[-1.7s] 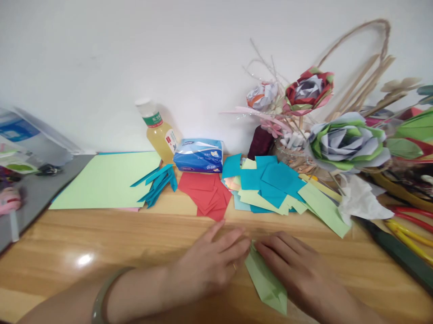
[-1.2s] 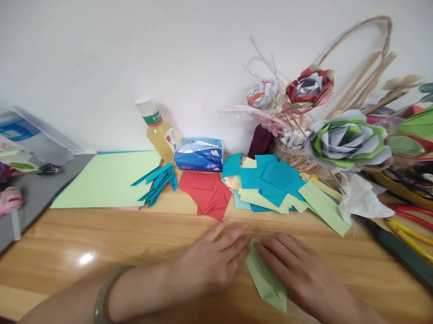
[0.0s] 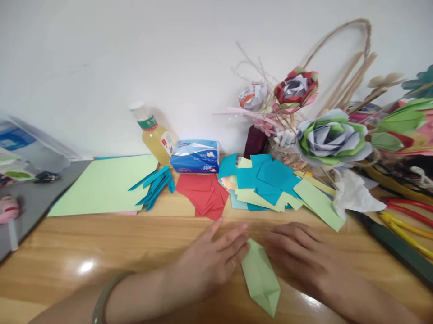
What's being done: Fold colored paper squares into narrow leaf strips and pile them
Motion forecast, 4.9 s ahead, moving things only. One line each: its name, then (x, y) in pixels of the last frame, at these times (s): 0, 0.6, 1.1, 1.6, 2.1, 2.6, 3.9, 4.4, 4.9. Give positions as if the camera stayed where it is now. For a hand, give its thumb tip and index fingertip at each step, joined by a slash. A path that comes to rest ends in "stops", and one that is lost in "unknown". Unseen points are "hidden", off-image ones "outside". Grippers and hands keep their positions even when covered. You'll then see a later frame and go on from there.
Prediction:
light green paper folded into a leaf strip: (260, 277) (249, 229) (247, 234) (247, 232) (247, 231) (246, 230) (249, 232) stops
left hand: (237, 264)/(249, 248) (236, 253)/(233, 233) (233, 245)/(233, 243) (237, 244)/(235, 244) (234, 240)/(232, 243) (232, 235)/(230, 241) (230, 234)/(238, 238) (235, 257)/(239, 249) (233, 260)/(231, 254)
right hand: (283, 253)/(263, 249) (285, 258)/(271, 251) (270, 242)/(262, 241) (268, 238)/(265, 245) (265, 234)/(268, 246) (263, 232)/(269, 243) (267, 234)/(268, 241) (273, 250)/(262, 247) (278, 248)/(266, 247)

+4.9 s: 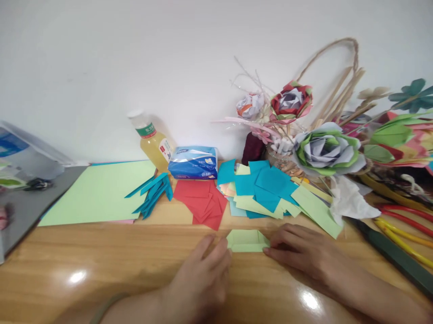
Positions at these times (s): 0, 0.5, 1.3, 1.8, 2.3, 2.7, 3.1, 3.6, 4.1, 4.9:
light green paper folded into a leaf strip: (247, 240) (242, 258) (249, 245) (249, 252) (247, 251) stops
left hand: (232, 270)/(230, 264) (230, 256)/(233, 234) (238, 255)/(238, 244) (236, 254)/(237, 251) (236, 255)/(238, 257) (234, 256)/(236, 262) (231, 250)/(233, 259) (233, 251)/(233, 258) (230, 246)/(233, 247) (232, 275)/(238, 261)
right hand: (277, 257)/(265, 256) (269, 316)/(240, 306) (267, 253)/(257, 238) (267, 257)/(258, 249) (269, 252)/(264, 255) (267, 246)/(265, 255) stops

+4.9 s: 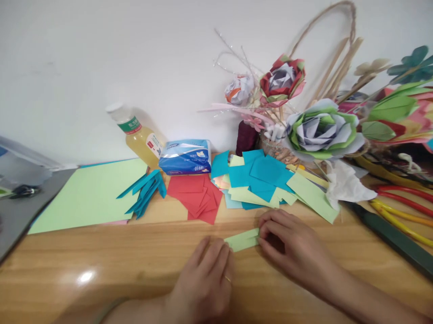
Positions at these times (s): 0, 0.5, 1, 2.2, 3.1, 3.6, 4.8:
left hand: (228, 268)/(235, 254) (228, 257)/(239, 244) (231, 254)/(237, 251) (225, 275)/(235, 254) (231, 270)/(239, 251) (230, 270)/(240, 252) (224, 274)/(224, 267)
right hand: (264, 234)/(265, 244) (263, 234)/(263, 242) (262, 233)/(263, 242) (262, 286)/(238, 241) (276, 305)/(254, 230) (266, 323)/(244, 250) (261, 251)/(255, 250)

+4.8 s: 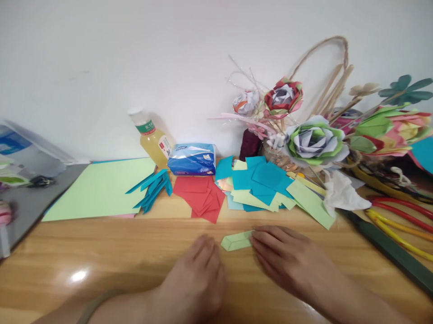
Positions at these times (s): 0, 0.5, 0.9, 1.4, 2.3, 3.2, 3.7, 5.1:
light green paper folded into a leaf strip: (240, 240) (242, 239) (243, 238) (243, 237) (241, 237) (239, 235) (238, 226) (242, 238)
left hand: (224, 268)/(224, 263) (231, 244)/(229, 251) (228, 232)/(227, 238) (223, 231)/(226, 232) (221, 256)/(225, 242) (230, 243)/(226, 241) (230, 225)/(222, 233) (223, 241)/(220, 250)
right hand: (259, 249)/(253, 249) (256, 245)/(252, 247) (256, 231)/(257, 240) (262, 227)/(260, 237) (256, 279)/(250, 235) (255, 244)/(246, 231) (244, 232)/(239, 226) (262, 234)/(272, 249)

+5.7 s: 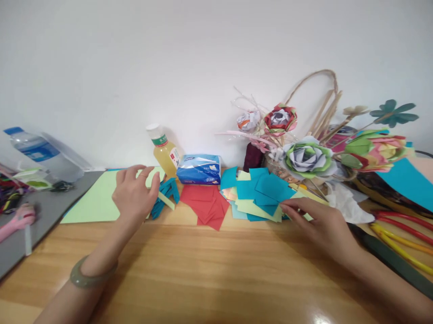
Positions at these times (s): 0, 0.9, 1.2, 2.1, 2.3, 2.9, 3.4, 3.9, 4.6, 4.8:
light green paper rectangle: (303, 206) (304, 208) (302, 199) (306, 196) (328, 193) (251, 244) (259, 248) stops
yellow folded paper strip: (309, 193) (309, 193) (309, 193) (309, 193) (309, 193) (309, 193) (309, 193) (302, 186) (171, 191) (179, 195)
left hand: (155, 173)/(154, 169) (270, 216)/(284, 208) (265, 209)/(270, 193) (225, 182)/(229, 174) (227, 185)/(229, 180) (239, 251)/(240, 260) (238, 253)/(238, 260) (238, 255)/(238, 259) (232, 255)/(233, 255) (231, 257)/(233, 256)
right hand: (285, 208)/(280, 211) (304, 210)/(316, 213) (313, 209)/(317, 220) (317, 198)/(320, 200) (339, 195)/(337, 192) (258, 254)/(254, 259) (293, 223)/(288, 228) (314, 191)/(308, 190) (172, 192)/(166, 195) (205, 195)/(198, 197)

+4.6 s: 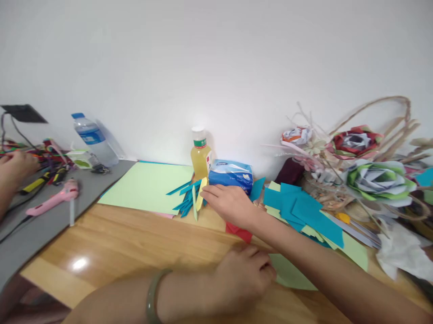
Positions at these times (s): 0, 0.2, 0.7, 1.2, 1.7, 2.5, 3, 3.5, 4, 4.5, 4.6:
left hand: (262, 275)/(264, 275) (261, 277)/(264, 276) (272, 272)/(267, 275) (275, 272)/(272, 278) (263, 267)/(265, 273) (261, 264)/(270, 274) stops
right hand: (210, 195)/(203, 197) (245, 206)/(236, 206) (316, 288)/(306, 285) (318, 288)/(312, 289) (318, 281)/(322, 289) (318, 280)/(323, 285) unknown

